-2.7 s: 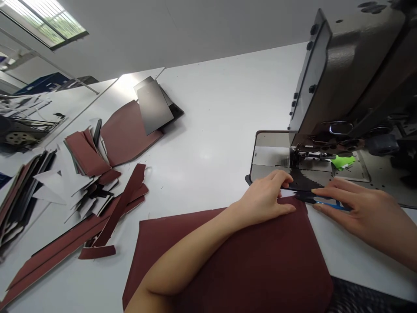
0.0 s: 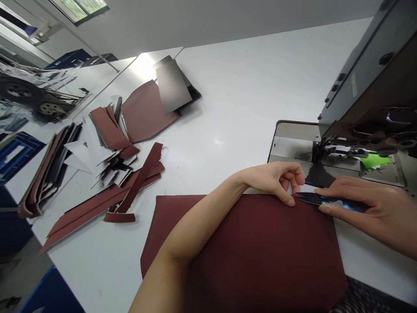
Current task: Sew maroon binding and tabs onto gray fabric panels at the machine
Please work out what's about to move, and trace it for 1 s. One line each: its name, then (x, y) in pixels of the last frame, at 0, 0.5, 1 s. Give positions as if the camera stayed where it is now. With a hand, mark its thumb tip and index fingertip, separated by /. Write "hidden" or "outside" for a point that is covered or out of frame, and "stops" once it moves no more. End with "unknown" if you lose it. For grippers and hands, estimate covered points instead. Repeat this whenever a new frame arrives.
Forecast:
maroon and gray fabric panel with black strip: (246, 252) (244, 243) (234, 257)
left hand: (295, 210)/(298, 187) (299, 189)/(305, 190) (177, 226)/(177, 207)

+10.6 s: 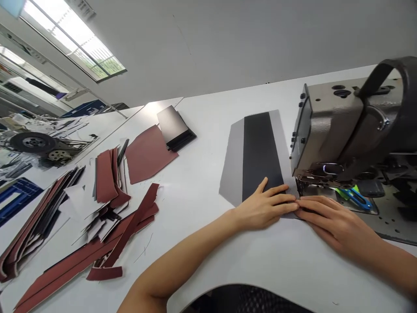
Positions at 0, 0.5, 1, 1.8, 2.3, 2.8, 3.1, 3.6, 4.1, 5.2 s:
maroon and gray fabric panel with black strip: (259, 165) (265, 158) (266, 154) (268, 155) (269, 156) (266, 156) (266, 154) (267, 156) (268, 156) (269, 147)
left hand: (280, 214)/(295, 210) (283, 200)/(295, 198) (280, 197)/(296, 197) (266, 182)/(263, 158) (266, 186)/(270, 165) (276, 205)/(283, 189) (281, 208)/(283, 198) (283, 208)/(280, 199) (281, 195)/(285, 197) (284, 184)/(295, 188)
right hand: (310, 221)/(293, 214) (313, 211)/(297, 204) (311, 213)/(297, 203) (314, 211)/(298, 204) (313, 211)/(296, 208) (302, 209)/(296, 209) (301, 205)/(303, 216) (304, 200)/(304, 213) (298, 196)/(301, 203) (316, 200)/(300, 191)

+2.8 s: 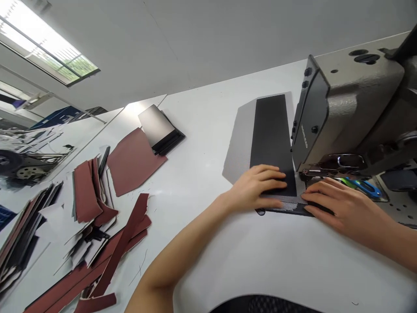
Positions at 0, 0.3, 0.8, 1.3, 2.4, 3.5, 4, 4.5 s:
maroon and gray fabric panel with black strip: (265, 150) (265, 148) (266, 151) (267, 150) (267, 141) (265, 143) (241, 237) (238, 240)
maroon binding strip: hidden hidden hidden hidden hidden hidden (312, 194) (317, 210)
left hand: (282, 204)/(286, 185) (286, 206)/(287, 194) (289, 206)/(284, 196) (285, 191)/(290, 193) (287, 179)/(299, 182) (288, 179)/(300, 182) (304, 225)/(305, 206) (307, 227)/(309, 208)
right hand: (310, 206)/(303, 205) (308, 201)/(310, 211) (310, 195)/(311, 208) (303, 191)/(308, 198) (322, 193)/(305, 185) (329, 196)/(308, 191) (336, 227)/(324, 214) (333, 235)/(320, 222)

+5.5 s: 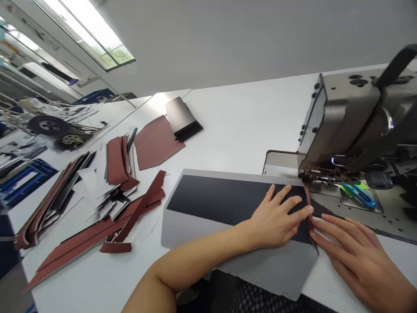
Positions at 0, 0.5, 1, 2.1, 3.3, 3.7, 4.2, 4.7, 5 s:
maroon and gray fabric panel with black strip: (240, 222) (255, 224) (243, 225) (236, 221) (241, 189) (241, 182) stops
maroon binding strip: (309, 211) (308, 210) (307, 209) (308, 206) (305, 193) (304, 185) (306, 187) (306, 188) (303, 193)
left hand: (297, 224)/(311, 209) (278, 235)/(270, 198) (269, 236)/(263, 200) (298, 220)/(311, 209) (287, 197)/(304, 206) (293, 195)/(300, 197) (298, 207)/(298, 206) (298, 198)/(294, 207) (300, 200)/(301, 201)

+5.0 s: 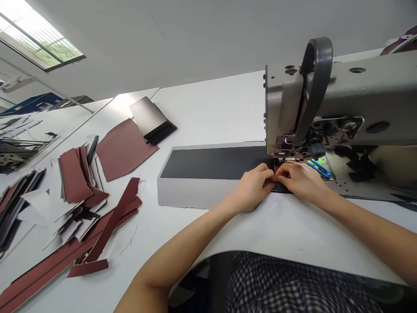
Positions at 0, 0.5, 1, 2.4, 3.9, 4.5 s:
maroon and gray fabric panel with black strip: (217, 177) (217, 176) (216, 175) (216, 209) (220, 192) (219, 182)
maroon binding strip: (276, 177) (275, 177) (276, 174) (274, 167) stops
left hand: (272, 183)/(274, 184) (264, 187)/(275, 190) (263, 188)/(272, 189) (270, 180)/(278, 174) (269, 188)/(281, 187) (266, 178)/(276, 178)
right hand: (281, 175)/(279, 181) (280, 174)/(279, 180) (290, 189)/(275, 183) (284, 183)/(283, 180) (292, 179)/(279, 182) (292, 178)/(277, 178)

